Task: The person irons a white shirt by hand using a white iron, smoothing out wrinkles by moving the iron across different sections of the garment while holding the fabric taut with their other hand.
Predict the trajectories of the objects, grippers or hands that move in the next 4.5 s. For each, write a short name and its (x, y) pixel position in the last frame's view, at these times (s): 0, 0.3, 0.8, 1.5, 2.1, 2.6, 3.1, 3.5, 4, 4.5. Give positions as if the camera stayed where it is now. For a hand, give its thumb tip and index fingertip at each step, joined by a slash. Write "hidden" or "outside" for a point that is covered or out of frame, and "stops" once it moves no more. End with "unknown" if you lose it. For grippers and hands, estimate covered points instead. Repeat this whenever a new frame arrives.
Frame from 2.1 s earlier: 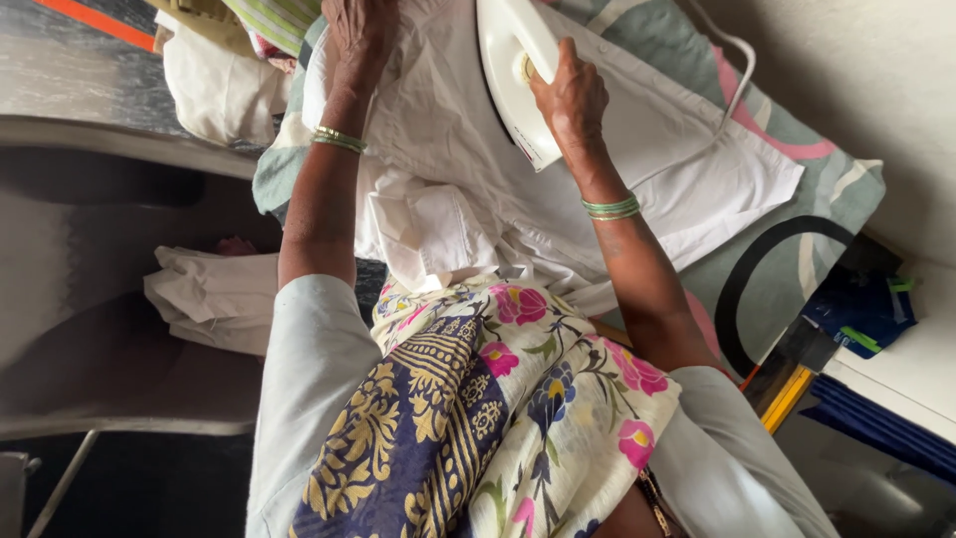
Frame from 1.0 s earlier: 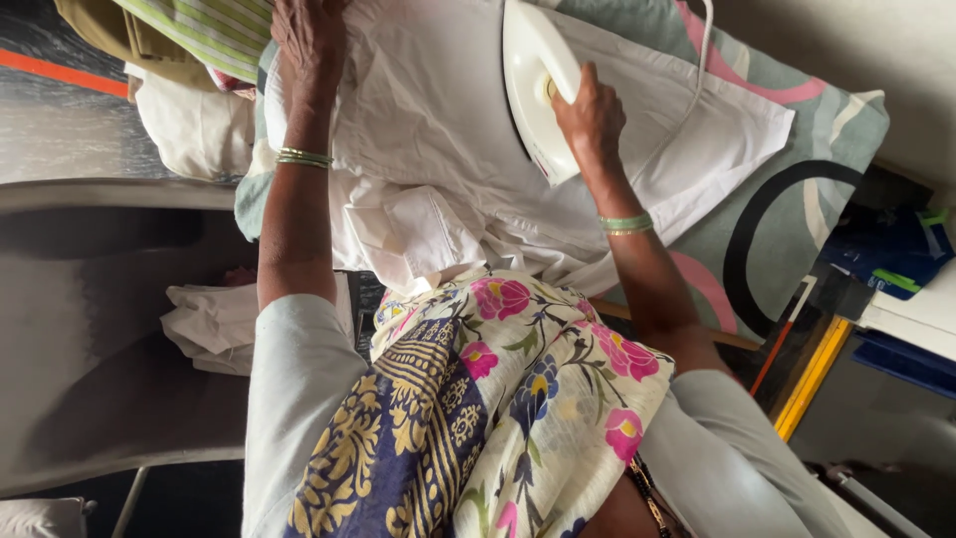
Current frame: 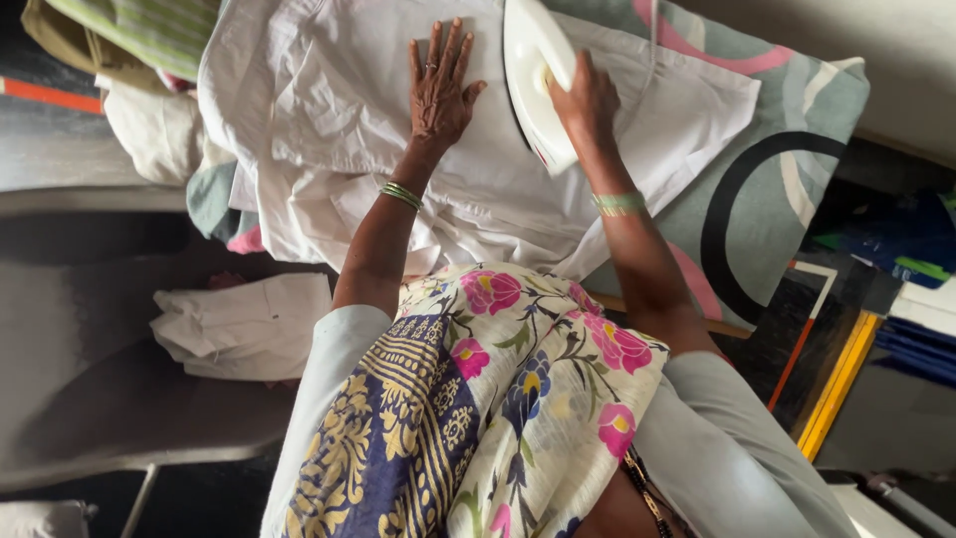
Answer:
white electric iron: (541, 78) (527, 119) (477, 131) (440, 94) (508, 147) (526, 170) (544, 70) (550, 131) (606, 69) (579, 47)
left hand: (484, 83)/(468, 30) (422, 89)/(390, 40) (359, 112)/(333, 70) (365, 116)/(313, 68) (367, 112)/(315, 65) (368, 110)/(329, 74) (350, 104)/(307, 56) (467, 68)/(446, 29) (480, 74)/(460, 33) (475, 71)/(454, 31)
right hand: (547, 76)/(577, 57) (535, 122)/(557, 97) (485, 133)/(492, 94) (449, 97)/(456, 55) (520, 157)/(524, 122) (547, 187)/(547, 151) (537, 64)/(561, 34) (567, 142)/(580, 102) (616, 65)/(639, 33) (589, 31)/(615, 3)

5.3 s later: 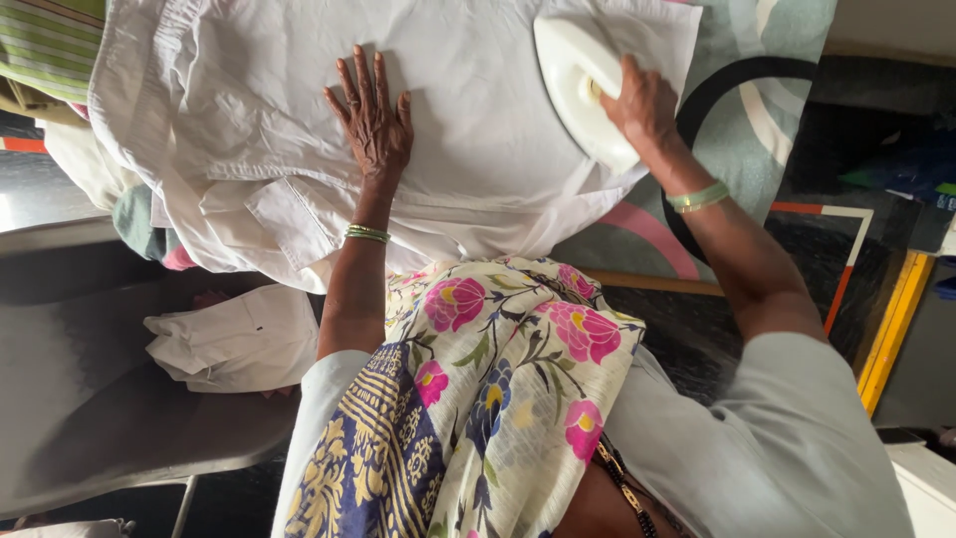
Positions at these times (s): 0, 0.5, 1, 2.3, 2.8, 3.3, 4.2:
white electric iron: (586, 87) (608, 73) (635, 57) (549, 138) (554, 124) (559, 110) (569, 156)
white shirt: (376, 120) (376, 120) (376, 120) (376, 120) (406, 158) (415, 167) (431, 175)
left hand: (405, 87)/(375, 50) (407, 89)/(378, 51) (404, 87)/(375, 49) (413, 86)/(384, 51) (577, 225)/(592, 206) (623, 262)/(637, 224) (639, 268)/(640, 266)

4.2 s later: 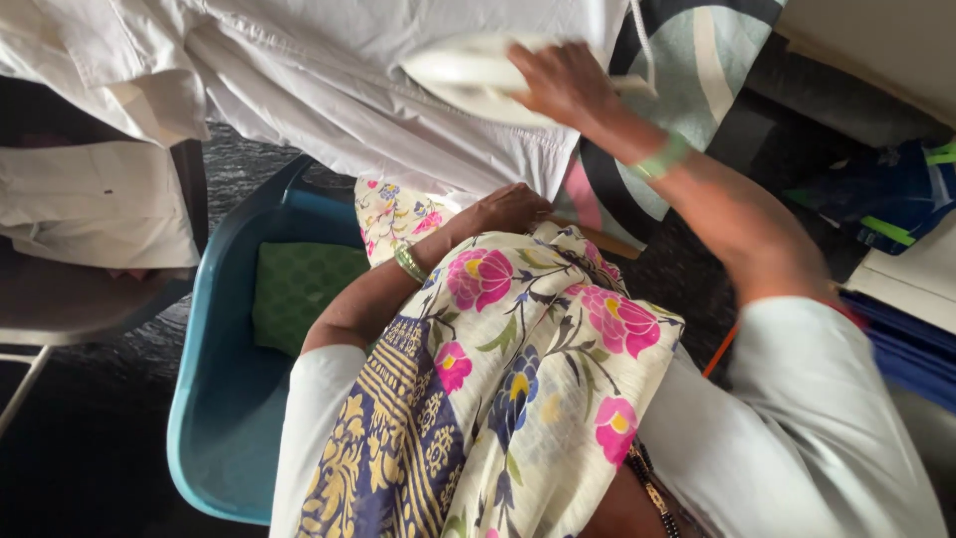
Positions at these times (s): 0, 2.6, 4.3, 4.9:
white electric iron: (490, 81) hidden hidden (561, 22)
white shirt: (321, 63) (281, 20) stops
left hand: (538, 220)/(540, 218) (485, 102)/(482, 40) (418, 24)/outside unknown

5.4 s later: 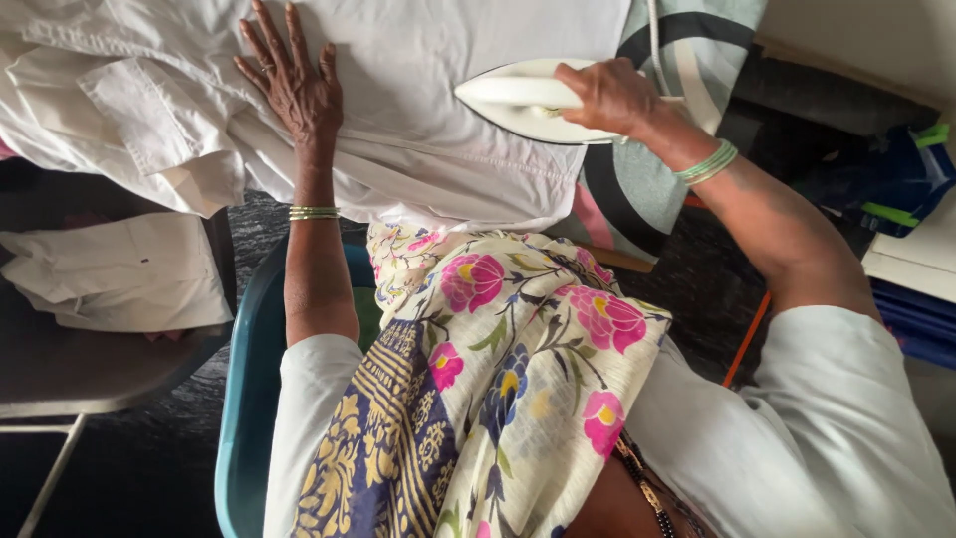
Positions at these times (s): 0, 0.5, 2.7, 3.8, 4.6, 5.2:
white electric iron: (538, 102) (514, 123) hidden outside outside outside
white shirt: (321, 87) (321, 87) (321, 87) (321, 75) (310, 23) outside
left hand: (329, 45)/(288, 5) (308, 41)/(267, 11) (353, 32)/outside (328, 89)/(328, 70) (155, 127)/(143, 125) outside
right hand: (557, 111)/(559, 70) (544, 143)/(532, 109) unknown

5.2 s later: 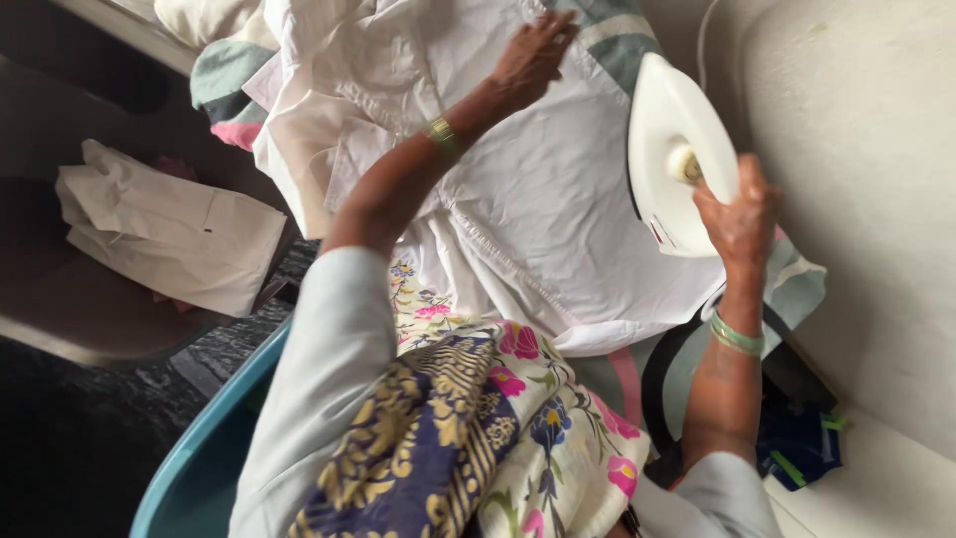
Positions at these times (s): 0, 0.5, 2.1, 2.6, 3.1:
white electric iron: (678, 158) (729, 167) (686, 188) (676, 192) (665, 193)
white shirt: (485, 172) (471, 156) hidden (493, 159) (490, 167)
left hand: (554, 83)/(570, 34) (601, 57)/(599, 53) unknown
right hand: (701, 180)/(723, 179) (751, 188)/(772, 195) (712, 207)/(734, 198) (701, 214)/(722, 204) (693, 213)/(713, 210)

